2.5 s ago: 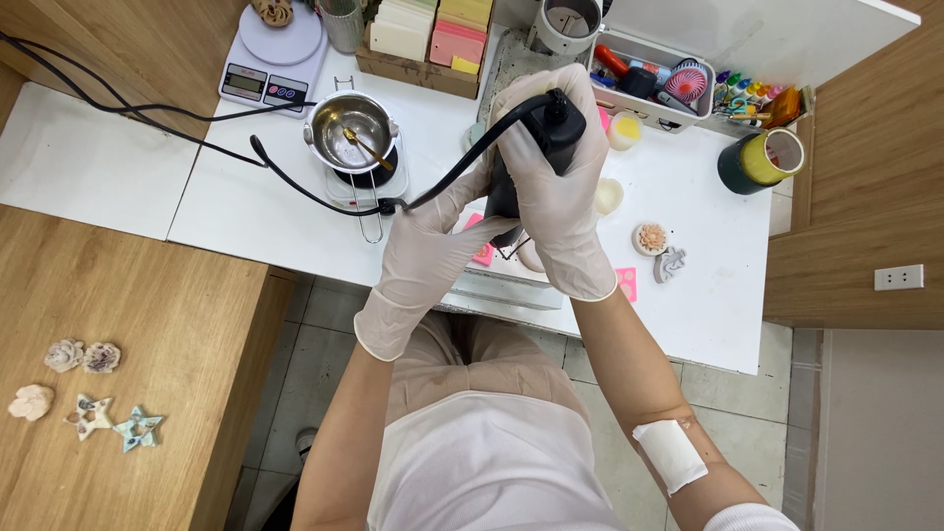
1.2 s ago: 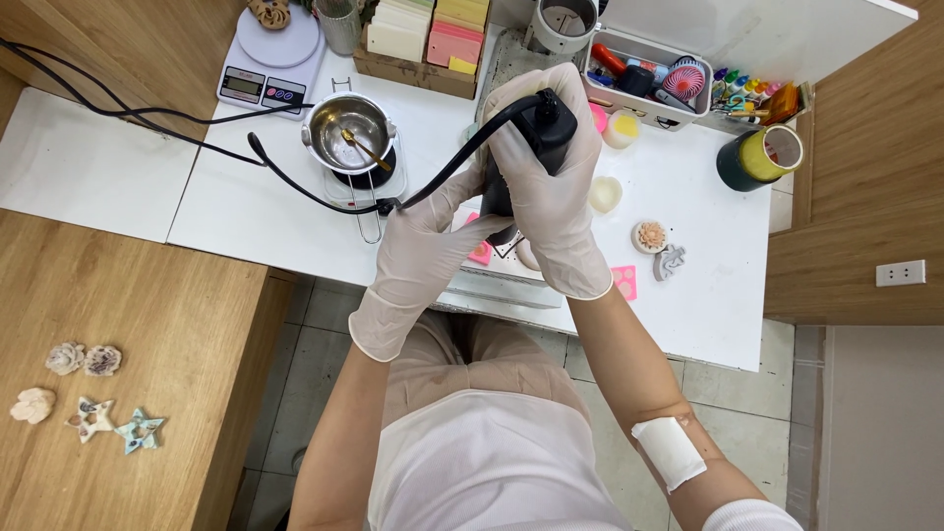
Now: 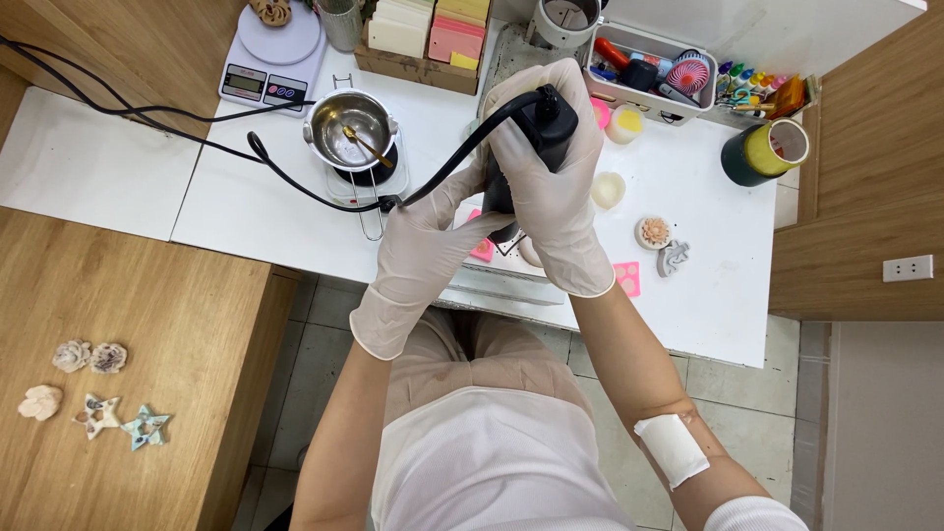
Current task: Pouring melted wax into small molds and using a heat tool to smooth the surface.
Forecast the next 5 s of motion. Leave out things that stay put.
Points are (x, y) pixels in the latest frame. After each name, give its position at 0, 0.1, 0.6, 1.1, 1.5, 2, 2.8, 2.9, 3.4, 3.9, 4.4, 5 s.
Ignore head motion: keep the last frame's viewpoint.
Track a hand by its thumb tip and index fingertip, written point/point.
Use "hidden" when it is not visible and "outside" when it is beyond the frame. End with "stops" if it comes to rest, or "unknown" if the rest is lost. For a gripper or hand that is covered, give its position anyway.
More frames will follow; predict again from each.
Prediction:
right hand: (493, 122)/(509, 117) (495, 123)/(508, 109) (492, 125)/(512, 119) (494, 129)/(509, 113) (494, 130)/(511, 115) (492, 131)/(513, 128) (496, 136)/(515, 124) (497, 134)/(515, 130) (501, 135)/(519, 125) (502, 137)/(519, 134) stops

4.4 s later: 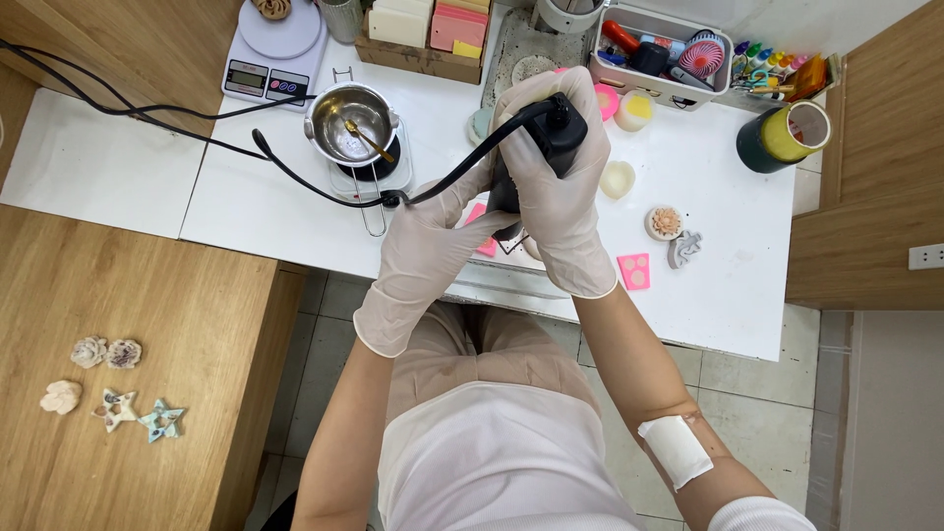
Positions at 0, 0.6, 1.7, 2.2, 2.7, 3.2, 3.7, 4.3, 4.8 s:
left hand: (511, 220)/(495, 154) (509, 219)/(493, 151) (510, 219)/(494, 154) (508, 220)/(492, 153) (513, 220)/(500, 156) (513, 221)/(502, 164) stops

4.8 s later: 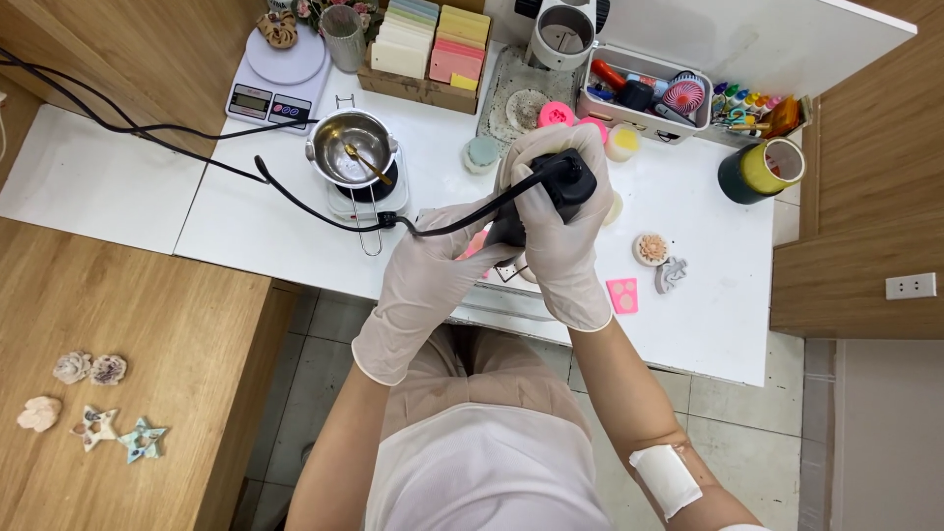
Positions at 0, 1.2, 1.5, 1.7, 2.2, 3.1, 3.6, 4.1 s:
left hand: (513, 252)/(506, 202) (513, 249)/(510, 192) (513, 251)/(507, 191) (512, 250)/(506, 190) (512, 254)/(506, 202) (524, 256)/(521, 210) (523, 259)/(515, 205) (519, 247)/(508, 177)
right hand: (514, 170)/(538, 165) (504, 169)/(522, 156) (502, 172)/(521, 159) (503, 170)/(525, 158) (508, 169)/(530, 162) (532, 177)/(551, 174) (537, 183)/(555, 175) (516, 153)/(538, 153)

